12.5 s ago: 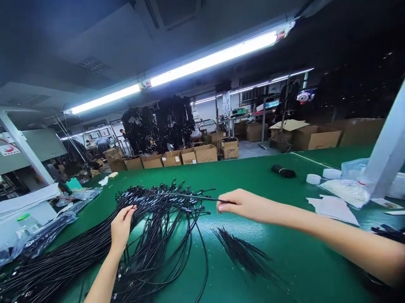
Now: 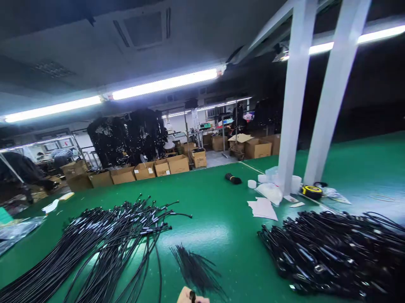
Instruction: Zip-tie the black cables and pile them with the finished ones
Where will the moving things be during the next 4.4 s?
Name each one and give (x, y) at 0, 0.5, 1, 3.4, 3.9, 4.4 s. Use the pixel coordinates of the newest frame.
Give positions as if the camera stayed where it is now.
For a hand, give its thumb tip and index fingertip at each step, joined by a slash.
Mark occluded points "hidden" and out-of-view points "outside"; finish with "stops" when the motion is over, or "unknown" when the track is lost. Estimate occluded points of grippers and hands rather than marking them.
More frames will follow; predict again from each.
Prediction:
black cable: hidden hidden hidden (84, 249) outside (140, 267)

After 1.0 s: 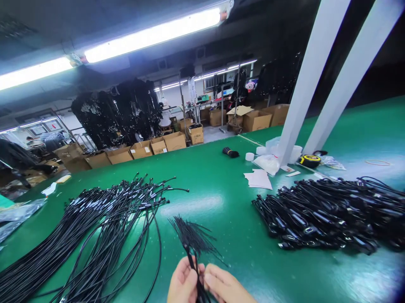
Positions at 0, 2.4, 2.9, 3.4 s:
black cable: hidden (76, 232) outside (136, 244)
left hand: (192, 266)/(191, 259) outside outside/(107, 299) (95, 289)/(106, 272)
right hand: (204, 284)/(205, 284) (105, 171)/(105, 175) (143, 291)/(154, 294) (208, 243)/(201, 239)

